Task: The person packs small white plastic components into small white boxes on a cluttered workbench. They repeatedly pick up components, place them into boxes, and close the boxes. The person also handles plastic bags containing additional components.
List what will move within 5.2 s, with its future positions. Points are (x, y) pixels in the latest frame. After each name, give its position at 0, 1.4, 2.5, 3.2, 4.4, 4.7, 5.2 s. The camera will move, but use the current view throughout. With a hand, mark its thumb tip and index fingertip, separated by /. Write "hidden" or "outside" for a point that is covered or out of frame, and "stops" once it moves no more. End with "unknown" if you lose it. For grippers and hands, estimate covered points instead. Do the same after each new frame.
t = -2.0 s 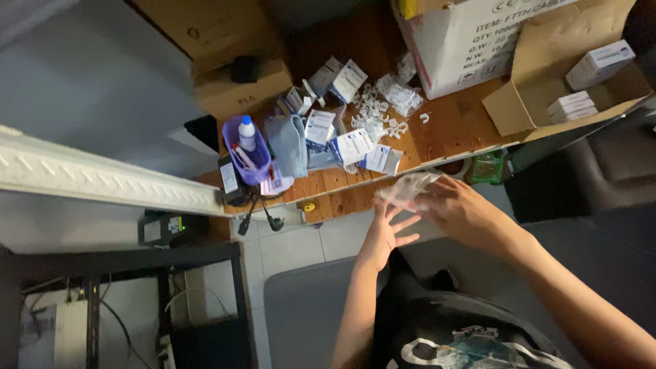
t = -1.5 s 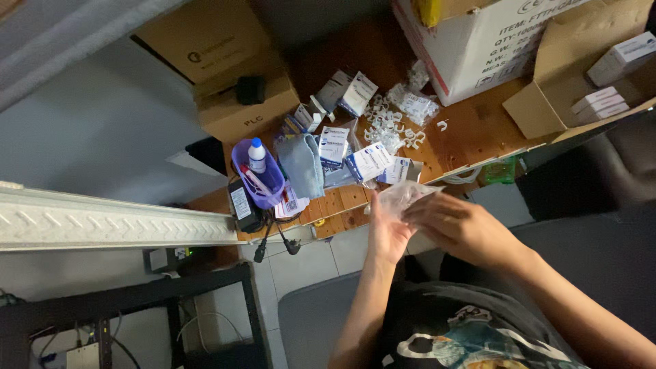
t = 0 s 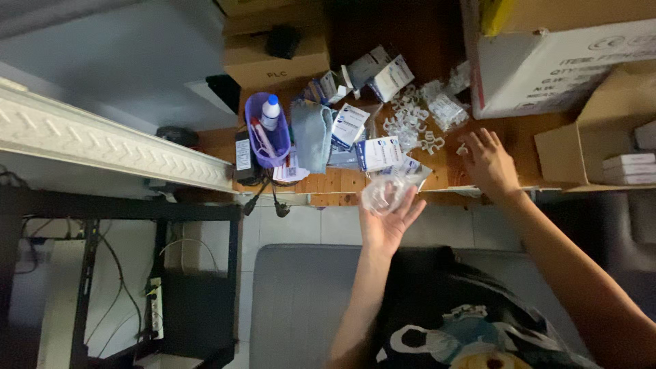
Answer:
clear plastic bag: (386, 194) (396, 192) (389, 203) (377, 194) (400, 189) (386, 191) (380, 199)
small white plastic clip: (462, 150) (388, 199) hidden hidden hidden hidden hidden
left hand: (362, 191)/(393, 181) (371, 183)/(408, 181) (352, 197)/(380, 187) (350, 186)/(373, 175) (369, 177)/(386, 173) (359, 186)/(376, 177) (350, 192)/(370, 182)
right hand: (468, 153)/(469, 135) (402, 206)/(400, 189) (443, 150)/(437, 136) (455, 143)/(455, 140) (457, 148)/(451, 135) (439, 150)/(435, 139) (433, 152)/(435, 137)

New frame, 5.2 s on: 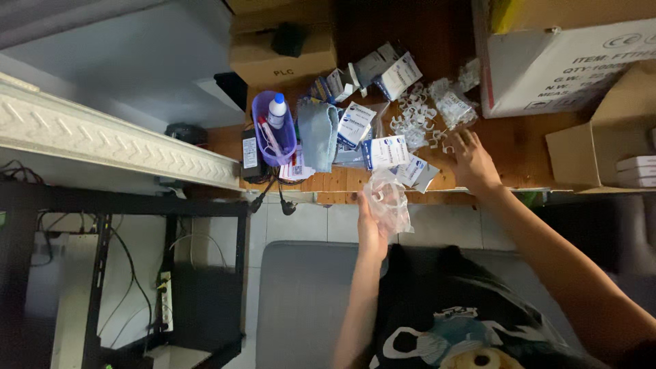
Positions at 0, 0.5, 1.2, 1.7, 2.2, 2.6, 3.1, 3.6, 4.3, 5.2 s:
clear plastic bag: (388, 202) (399, 193) (404, 196) (387, 198) (385, 196) (386, 199) (405, 197) (406, 200) (387, 195) (392, 203)
small white plastic clip: (448, 149) (464, 140) hidden hidden hidden hidden hidden hidden hidden hidden
small white plastic clip: (434, 144) (434, 144) (434, 144) (434, 144) (434, 144) (450, 146) (415, 188) hidden hidden hidden
left hand: (358, 195)/(378, 184) (373, 184)/(394, 178) (375, 178)/(402, 178) (360, 184)/(381, 177) (357, 187)/(377, 178) (358, 187)/(380, 178) (379, 180)/(405, 182) (378, 183)/(407, 186) (359, 186)/(380, 179) (365, 195)/(387, 187)
right hand: (444, 154)/(447, 138) (469, 153)/(466, 141) (440, 181)/(435, 164) (445, 153)/(439, 137) (442, 154)/(439, 140) (452, 151)/(450, 140) (428, 198)/(424, 186) (426, 202)/(420, 190) (452, 142)/(446, 127) (453, 143)/(449, 125)

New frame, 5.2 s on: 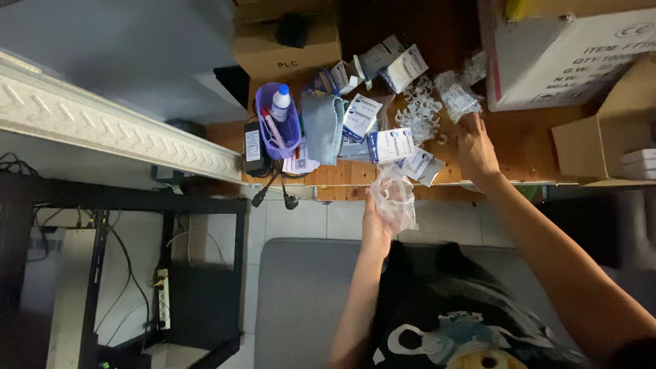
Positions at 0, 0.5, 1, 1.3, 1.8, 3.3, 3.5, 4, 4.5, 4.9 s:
clear plastic bag: (394, 200) (392, 192) (407, 190) (408, 189) (392, 194) (382, 192) (379, 187) (400, 189) (511, 194) (541, 214)
small white plastic clip: (442, 139) (457, 130) hidden hidden hidden hidden hidden hidden hidden hidden
small white plastic clip: hidden hidden hidden hidden hidden (453, 149) (462, 144) (488, 132) (611, 206) (601, 233)
left hand: (366, 192)/(389, 184) (367, 180)/(390, 176) (380, 172)/(406, 173) (380, 172)/(406, 173) (368, 183)/(384, 178) (358, 175)/(380, 171) (356, 177)/(377, 174) (373, 175)/(397, 172) (481, 182)/(503, 183) (512, 195)/(538, 194)
right hand: (455, 140)/(452, 122) (470, 132)/(472, 131) (418, 188)/(421, 173) (437, 172)/(439, 155) (434, 112)/(427, 96) (456, 161)/(455, 140) (463, 152)/(465, 137) (493, 132)/(496, 128) (626, 215)/(627, 201) (639, 230)/(631, 212)

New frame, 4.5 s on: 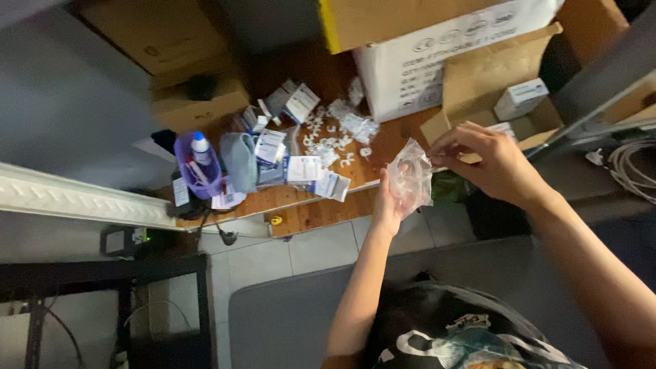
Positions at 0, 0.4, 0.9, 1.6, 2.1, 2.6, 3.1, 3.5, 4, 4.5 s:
clear plastic bag: (410, 176) (432, 186) (364, 197) (312, 209) (323, 205) (389, 197) (417, 206) (365, 209) (315, 204) (321, 198)
small white plastic clip: (429, 157) (438, 180) hidden hidden hidden hidden hidden hidden hidden hidden
small white plastic clip: (366, 152) (366, 152) (366, 152) (370, 143) (378, 135) (398, 166) hidden hidden hidden hidden
left hand: (383, 171)/(404, 169) (405, 175)/(428, 171) (340, 197)/(359, 190) (287, 203)/(309, 197) (297, 199)/(320, 192) (361, 189)/(385, 183) (389, 197)/(413, 192) (341, 207)/(360, 197) (289, 200)/(311, 192) (296, 195)/(316, 187)
right hand: (440, 161)/(437, 151) (459, 171)/(451, 160) (406, 159)/(401, 155) (376, 144)/(376, 138) (380, 141)/(383, 137) (405, 182)/(404, 171) (458, 184)/(450, 177) (408, 167)/(405, 162) (373, 152)/(368, 141) (375, 146)/(372, 141)

